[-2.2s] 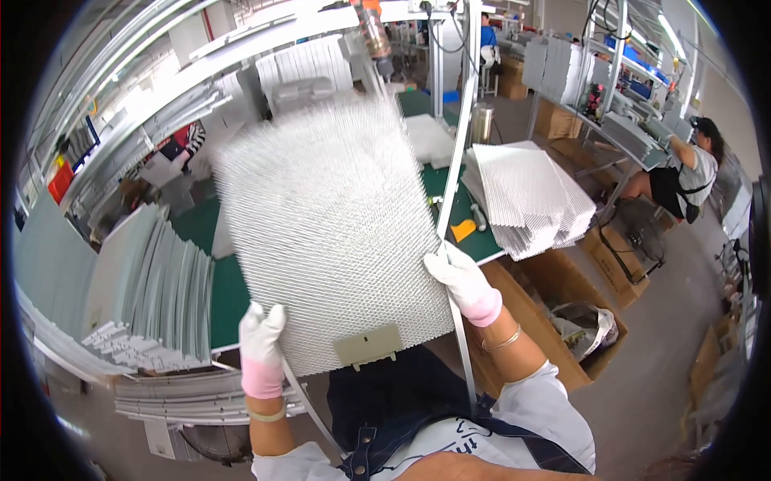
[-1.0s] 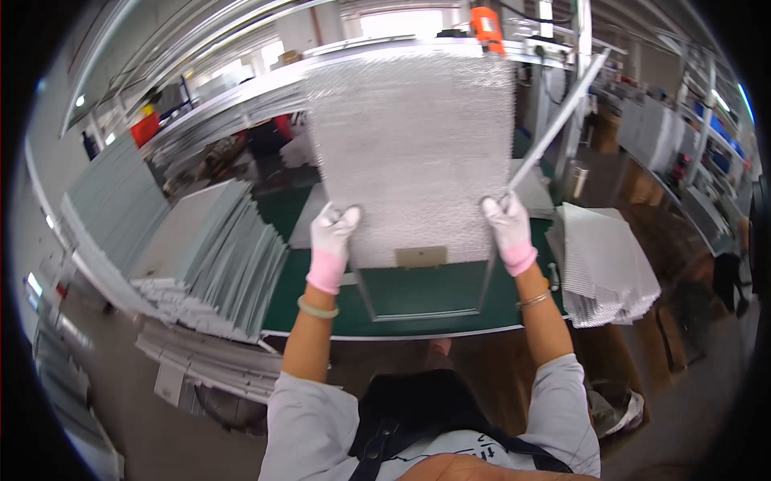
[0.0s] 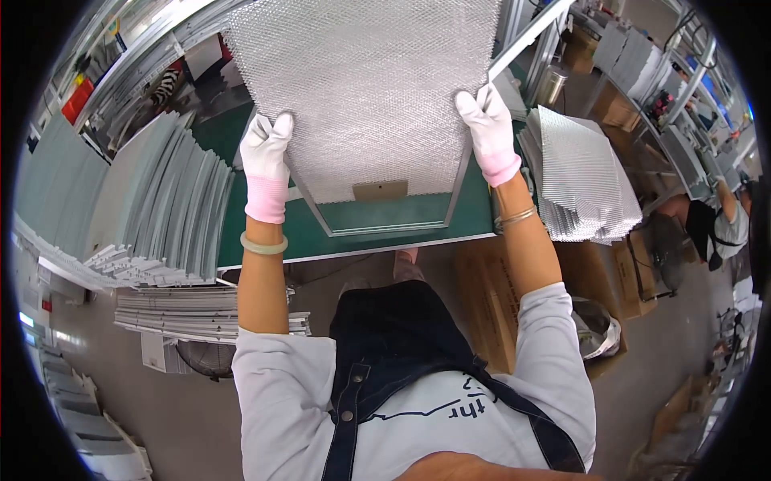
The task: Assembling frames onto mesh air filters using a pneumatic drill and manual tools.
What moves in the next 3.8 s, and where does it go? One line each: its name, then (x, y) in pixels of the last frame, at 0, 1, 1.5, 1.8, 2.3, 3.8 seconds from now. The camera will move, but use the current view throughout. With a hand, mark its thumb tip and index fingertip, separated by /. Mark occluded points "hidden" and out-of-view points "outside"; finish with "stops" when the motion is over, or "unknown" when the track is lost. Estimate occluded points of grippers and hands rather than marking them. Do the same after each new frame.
silver mesh filter with aluminium frame: (371, 96) (378, 138) (381, 156) (377, 155) (384, 158) (394, 321)
left hand: (287, 114)/(287, 111) (307, 162)/(306, 153) (316, 176)/(314, 164) (317, 177)/(313, 166) (296, 128)/(297, 115) (331, 294)/(344, 279)
right hand: (457, 92)/(460, 82) (448, 146)/(451, 130) (449, 164)/(452, 145) (448, 163)/(449, 146) (454, 166)/(454, 147) (452, 269)/(433, 257)

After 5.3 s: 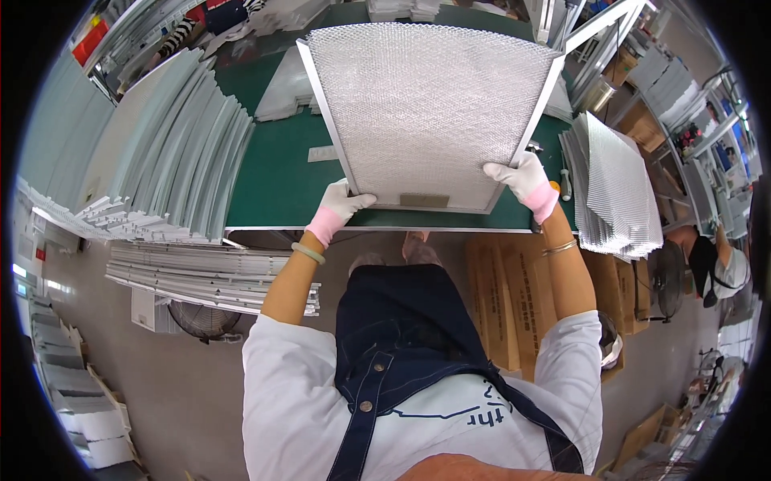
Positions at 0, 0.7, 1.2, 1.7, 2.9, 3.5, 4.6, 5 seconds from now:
silver mesh filter with aluminium frame: (428, 124) (429, 160) (423, 303) (422, 305) (438, 149) (431, 136) (425, 243) (424, 127)
left hand: (374, 199)/(371, 184) (367, 204)/(354, 178) (354, 335)/(358, 322) (362, 333)/(362, 321) (336, 147)/(330, 136) (352, 116)/(346, 100) (358, 231)/(356, 211) (366, 198)/(364, 184)
right hand: (485, 169)/(482, 156) (491, 201)/(492, 185) (487, 261)/(478, 245) (421, 229)/(399, 222) (516, 179)/(518, 161) (510, 145)/(507, 128) (494, 230)/(492, 213) (484, 153)/(481, 138)

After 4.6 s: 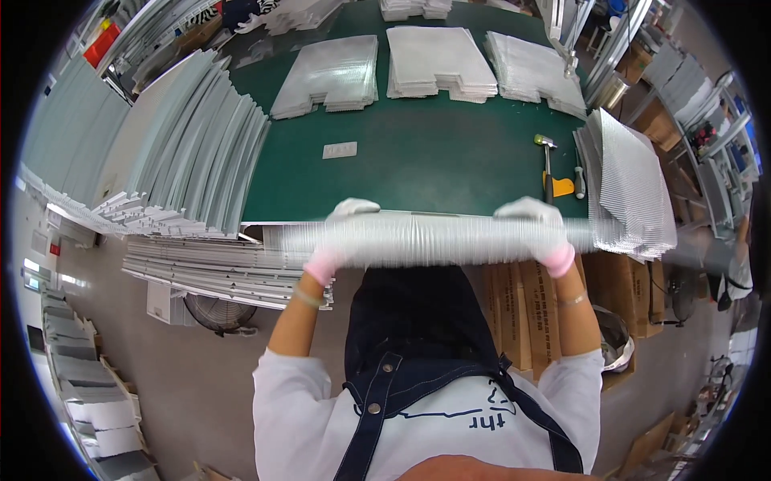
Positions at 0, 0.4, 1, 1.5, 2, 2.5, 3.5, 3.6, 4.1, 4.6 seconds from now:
silver mesh filter with aluminium frame: (440, 239) (440, 124) (436, 127) (451, 130) (447, 141) (449, 146) (441, 137) (450, 147) (442, 266) (436, 275)
left hand: (374, 226)/(372, 207) (383, 193)/(381, 180) (381, 196)/(375, 185) (376, 86)/(373, 70) (347, 90)/(356, 70) (346, 102)/(355, 79) (344, 92)/(345, 72) (346, 89)/(353, 69) (376, 211)/(384, 190) (372, 212)/(363, 184)
right hand: (508, 228)/(507, 211) (499, 150)/(497, 136) (495, 158)/(494, 144) (505, 158)/(504, 142) (546, 116)/(543, 96) (548, 122)/(542, 103) (536, 107)/(527, 92) (551, 114)/(542, 100) (515, 219)/(510, 222) (504, 221)/(496, 221)

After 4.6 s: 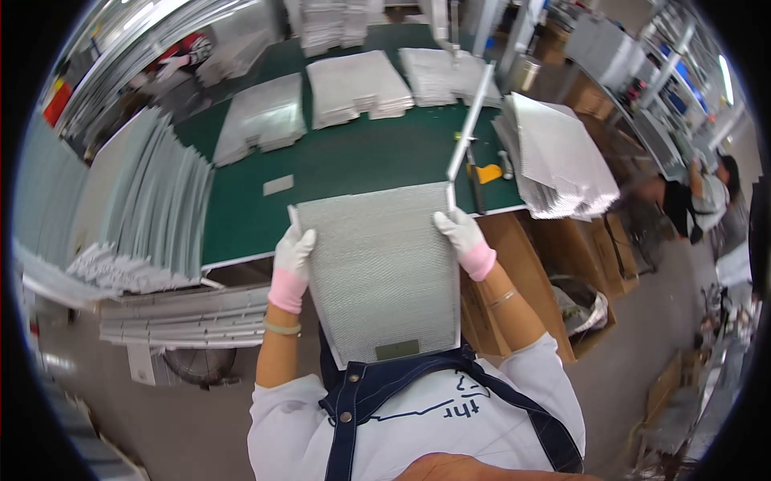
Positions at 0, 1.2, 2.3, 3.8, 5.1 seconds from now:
silver mesh filter with aluminium frame: (383, 277) (324, 275) (363, 326) (370, 322) (375, 328)
left hand: (313, 230)/(302, 209) (319, 244)/(328, 236) (290, 247)/(308, 239) (312, 254)/(304, 232) (312, 253)/(313, 246)
right hand: (435, 213)/(429, 216) (334, 346)/(347, 314) (359, 254)/(362, 259) (340, 257)/(341, 256) (348, 245)/(344, 262)

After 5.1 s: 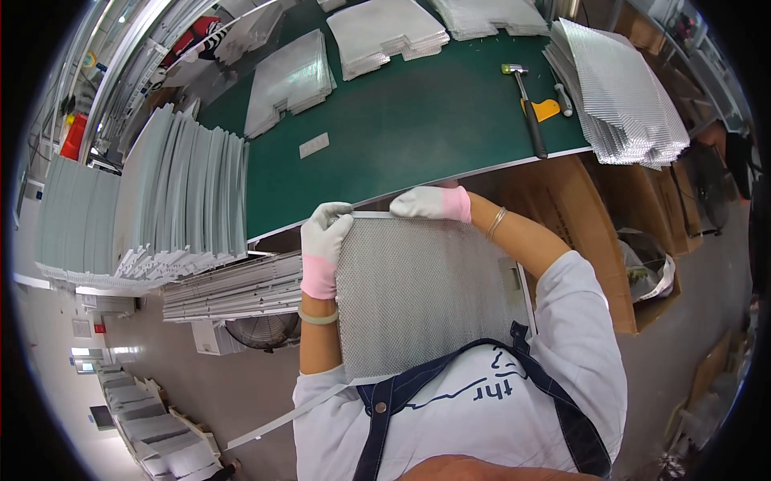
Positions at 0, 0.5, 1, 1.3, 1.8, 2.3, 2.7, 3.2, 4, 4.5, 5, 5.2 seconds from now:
silver mesh filter with aluminium frame: (424, 292) (423, 291) (417, 307) (422, 305) (418, 311) (421, 306) (420, 299) (411, 318) (416, 318) (394, 300) (432, 223) (436, 229)
yellow plastic scraper: (545, 109) (545, 109) (545, 109) (541, 112) (531, 130) (534, 139) (416, 239) (361, 259) (370, 290) (394, 273) (453, 129) (467, 119)
left hand: (349, 218)/(350, 209) (365, 223)/(367, 210) (339, 256)/(347, 241) (341, 259)/(354, 244) (340, 267)/(352, 252) (342, 261)/(353, 247) (344, 261)/(354, 241) (333, 268)/(342, 249) (343, 266)/(352, 249) (333, 251)/(343, 236) (338, 199)/(336, 187) (345, 198)/(327, 178)
right hand: (390, 203)/(389, 220) (393, 220)/(396, 226) (474, 162)/(470, 152) (545, 116)/(544, 105) (550, 159)/(549, 140) (537, 163)/(538, 147) (438, 251)/(432, 236) (384, 272)/(384, 263) (390, 303)/(375, 283) (424, 305)/(402, 301) (471, 174)/(468, 166) (492, 156)/(482, 145)

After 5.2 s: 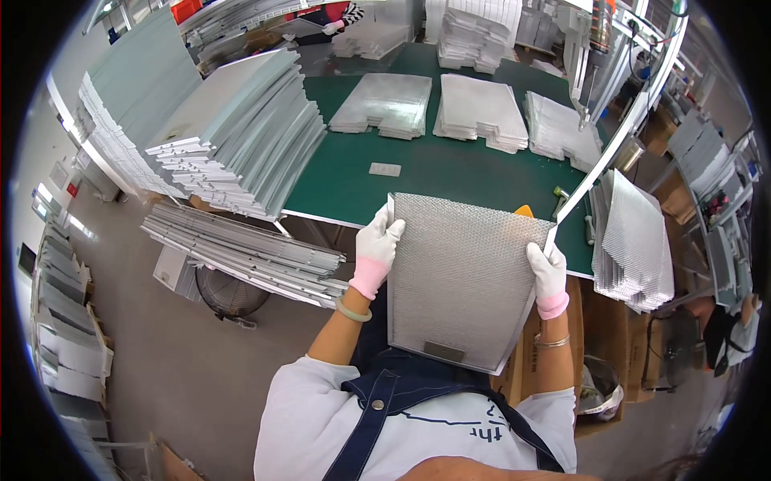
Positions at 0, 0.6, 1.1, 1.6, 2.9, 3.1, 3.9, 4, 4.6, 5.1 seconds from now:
silver mesh filter with aluminium frame: (460, 283) (459, 289) (452, 295) (456, 301) (455, 288) stops
yellow plastic scraper: (524, 213) (530, 226) (467, 273) (437, 237) (564, 237) stops
left hand: (403, 223)/(394, 200) (413, 240)/(410, 207) (416, 247)/(413, 214) (420, 262)/(422, 218) (407, 253)/(407, 219) (409, 243)/(399, 215) (402, 232)/(408, 223) (404, 235)/(413, 226) (404, 234)/(399, 215) (399, 231)/(415, 218)
right hand: (527, 247)/(523, 237) (534, 256)/(529, 244) (487, 286)/(513, 232) (449, 247)/(452, 238) (538, 235)/(529, 229) (522, 245)/(521, 240) (527, 254)/(529, 252) (526, 252)/(528, 251) (523, 250)/(523, 248) (522, 245)/(522, 242)

